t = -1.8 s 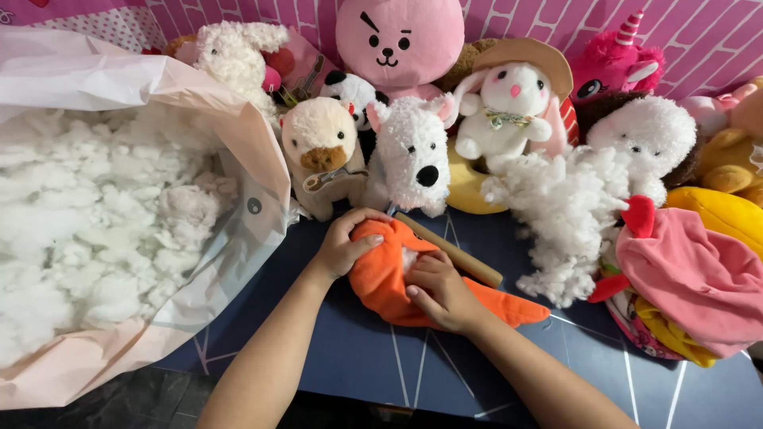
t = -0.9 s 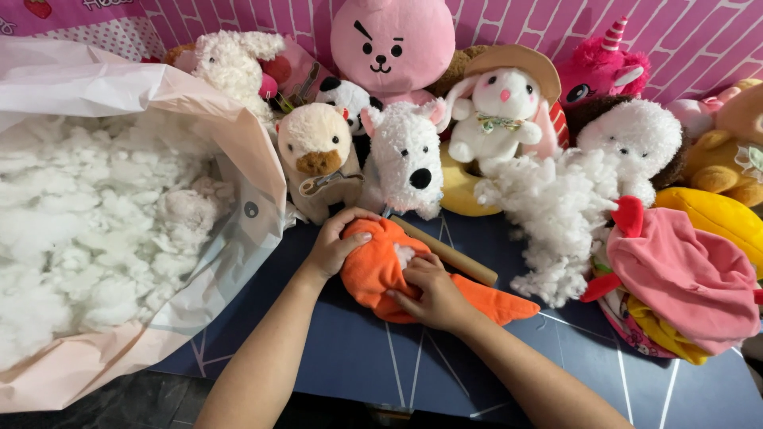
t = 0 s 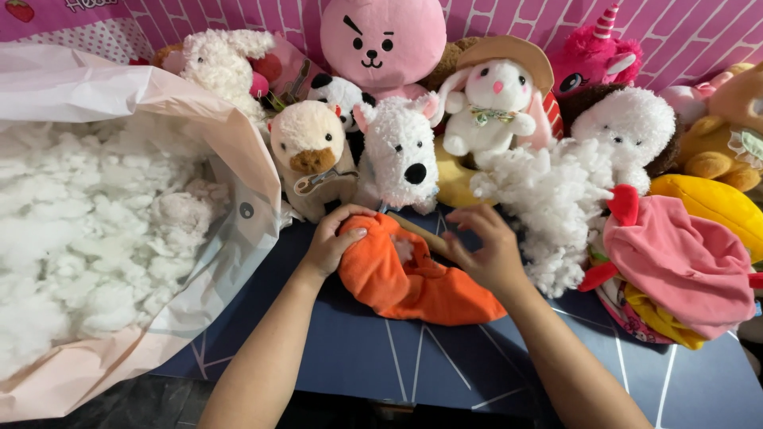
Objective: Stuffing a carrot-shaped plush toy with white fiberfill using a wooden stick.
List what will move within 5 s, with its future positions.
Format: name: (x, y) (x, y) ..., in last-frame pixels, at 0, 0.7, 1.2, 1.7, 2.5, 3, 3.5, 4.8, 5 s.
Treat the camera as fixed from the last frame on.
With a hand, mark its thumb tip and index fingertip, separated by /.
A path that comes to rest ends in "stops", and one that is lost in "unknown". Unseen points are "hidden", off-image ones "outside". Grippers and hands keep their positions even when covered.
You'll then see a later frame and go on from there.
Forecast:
white fiberfill clump: hidden (492, 205) (485, 226) (484, 221) (491, 214) (495, 226) (433, 256) (430, 262) (427, 255)
left hand: (369, 232)/(376, 214) (369, 232)/(375, 215) (367, 231)/(374, 215) (367, 231)/(375, 215) (367, 232)/(374, 216) (367, 232)/(375, 216) (373, 236)/(380, 218) (375, 238)/(377, 217) (432, 290)/(437, 290)
right hand: (445, 234)/(445, 218) (484, 221)/(491, 203) (506, 219)/(495, 230) (492, 231)/(484, 195) (481, 225)/(492, 213) (509, 221)/(518, 220) (435, 267)/(437, 253) (474, 267)/(471, 252) (472, 279)/(470, 254)

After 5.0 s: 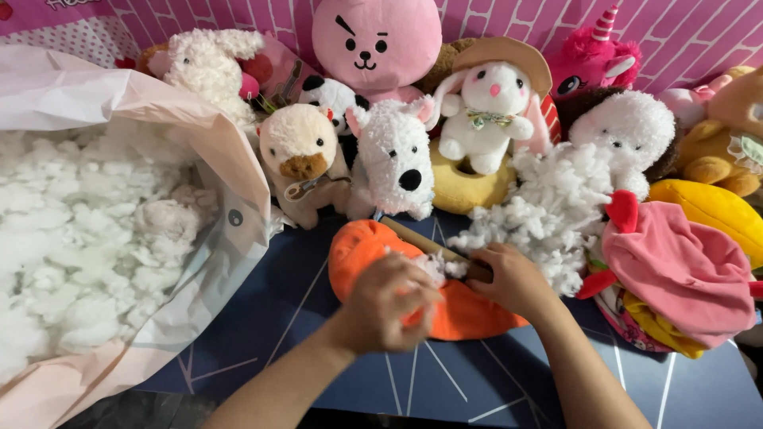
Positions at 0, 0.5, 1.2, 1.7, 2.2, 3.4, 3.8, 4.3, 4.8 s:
wooden stick: (438, 249) (507, 222) (463, 244) (422, 276) (468, 248) (460, 251) (474, 259) (439, 261) (429, 256)
white fiberfill clump: (434, 266) (434, 266) (395, 258) (386, 256) (404, 255) (410, 266) (411, 268) hidden hidden
left hand: (430, 301)/(436, 300) (468, 366)/(478, 310) (464, 368)/(474, 315) (461, 385)/(478, 339) (461, 378)/(477, 329) (461, 381)/(479, 331) (461, 380)/(478, 330) (462, 382)/(480, 327) (465, 381)/(478, 340)
right hand: (471, 284)/(470, 259) (571, 227)/(575, 217) (518, 238)/(520, 238) (432, 294)/(442, 284) (506, 251)/(505, 246) (509, 257)/(507, 249) (509, 259)/(505, 253) (461, 275)/(463, 263) (448, 275)/(452, 258)

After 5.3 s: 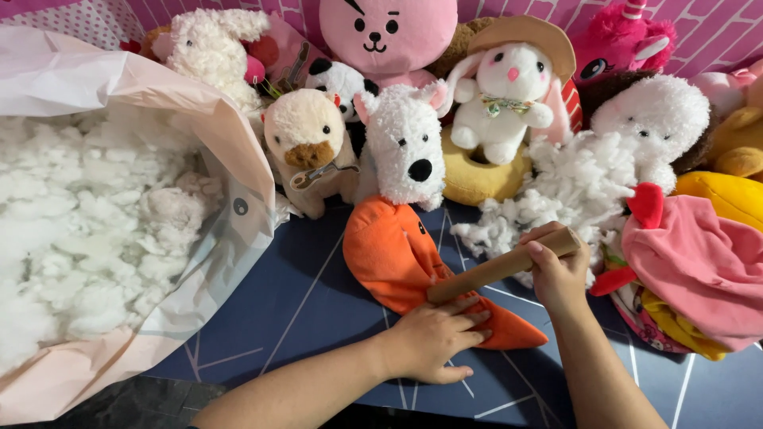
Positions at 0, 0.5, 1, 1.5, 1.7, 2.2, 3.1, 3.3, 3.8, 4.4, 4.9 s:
wooden stick: (503, 267) (482, 250) (436, 262) (467, 247) (485, 246) (473, 260) (442, 271) (459, 278) (432, 261) (428, 267) (449, 252)
left hand: (469, 373)/(485, 336) (468, 373)/(485, 334) (470, 396)/(488, 338) (469, 365)/(484, 329) (468, 357)/(481, 319) (466, 364)/(479, 315) (466, 374)/(483, 322) (464, 357)/(477, 318) (464, 369)/(476, 326) (464, 358)/(469, 331) (465, 369)/(481, 333)
right hand: (533, 246)/(526, 244) (504, 250)/(505, 238) (444, 280)/(444, 258) (493, 259)/(487, 238) (519, 256)/(514, 238) (499, 262)/(494, 251) (447, 278)/(441, 258) (477, 291)/(467, 269) (444, 276)/(432, 257) (444, 287)/(418, 258) (475, 279)/(449, 247)

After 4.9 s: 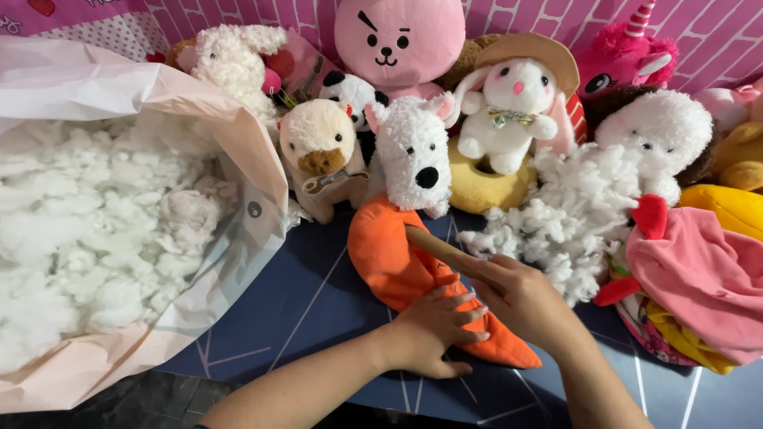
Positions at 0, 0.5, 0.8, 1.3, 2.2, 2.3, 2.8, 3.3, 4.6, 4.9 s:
wooden stick: (455, 257) (433, 258) (468, 259) (452, 259) (463, 278) (450, 275) (460, 265) (461, 286) (424, 263) (428, 261)
left hand: (469, 374)/(486, 339) (471, 378)/(491, 339) (470, 373)/(490, 339) (469, 375)/(489, 346) (470, 375)/(490, 341) (470, 379)/(492, 343) (471, 377)/(492, 342) (471, 377)/(492, 339) (474, 402)/(493, 356) (469, 399)/(485, 345)
right hand: (480, 284)/(455, 253) (443, 277)/(427, 245) (490, 278)/(477, 253) (459, 275)/(446, 250) (469, 283)/(451, 265) (455, 282)/(441, 264) (465, 273)/(458, 256) (462, 291)/(453, 281) (427, 276)/(423, 250) (429, 274)/(425, 248)

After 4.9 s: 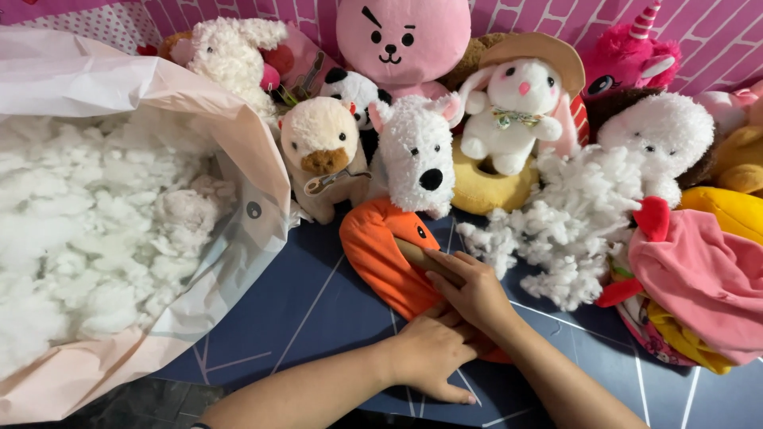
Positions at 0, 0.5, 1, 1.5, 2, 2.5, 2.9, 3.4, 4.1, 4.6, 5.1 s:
orange carrot plush: (407, 273) (420, 272) (426, 279) (425, 282) (422, 283) (424, 282) (440, 288) (435, 288) (429, 284) (423, 279) (423, 278)
wooden stick: (432, 262) (504, 249) (475, 236) (474, 259) stops
white fiberfill clump: hidden hidden hidden (495, 246) (503, 230) (514, 240) (459, 274) (435, 272) (431, 273) (431, 277) (424, 269)
left hand: (474, 401)/(488, 347) (477, 372)/(496, 340) (376, 221)/(377, 201) (371, 209)/(367, 197) (356, 207)/(370, 204) (356, 206)/(365, 211) (392, 226)/(399, 210) (392, 226)/(399, 212) (396, 228)/(395, 209) (384, 218)/(382, 205) (383, 218)/(381, 205)
right hand: (432, 276)/(428, 248) (559, 225)/(560, 231) (498, 236)/(506, 233) (491, 238)/(493, 230) (500, 237)/(507, 225) (525, 244)/(515, 240) (469, 278)/(477, 289) (445, 280)/(442, 280) (432, 308)/(436, 303) (421, 299)/(421, 269) (419, 305)/(421, 280)

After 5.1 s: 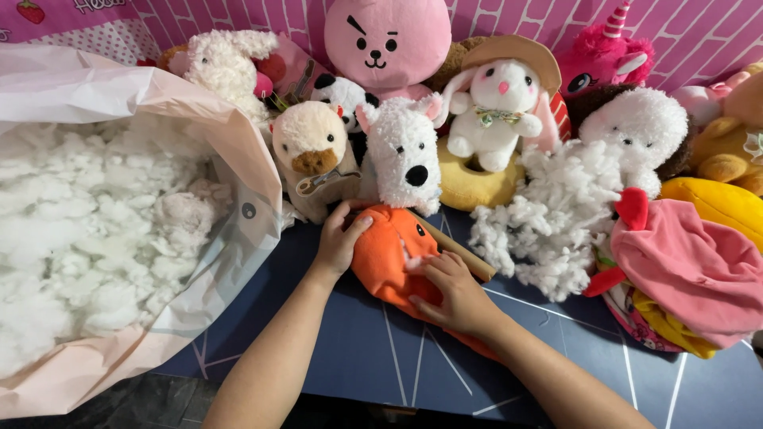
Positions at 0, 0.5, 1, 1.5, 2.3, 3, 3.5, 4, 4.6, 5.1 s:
white fiberfill clump: (491, 237) (491, 237) (491, 237) (491, 230) (484, 221) (445, 237) (475, 224) (477, 223) (482, 225) (488, 232)
left hand: (372, 215)/(370, 204) (372, 215)/(371, 204) (372, 215)/(372, 204) (355, 204)/(355, 198) (461, 338)/(456, 330) (493, 418)/(515, 386) (506, 425)/(520, 418) (508, 418)/(528, 406) (423, 257)/(423, 247) (392, 238)/(389, 210)
right hand: (407, 297)/(409, 273) (417, 287)/(413, 260) (414, 294)/(410, 275) (480, 238)/(487, 222) (496, 239)/(492, 227) (458, 259)/(446, 244) (509, 230)/(505, 213) (482, 243)/(464, 224) (494, 235)/(482, 222) (511, 234)/(488, 233)

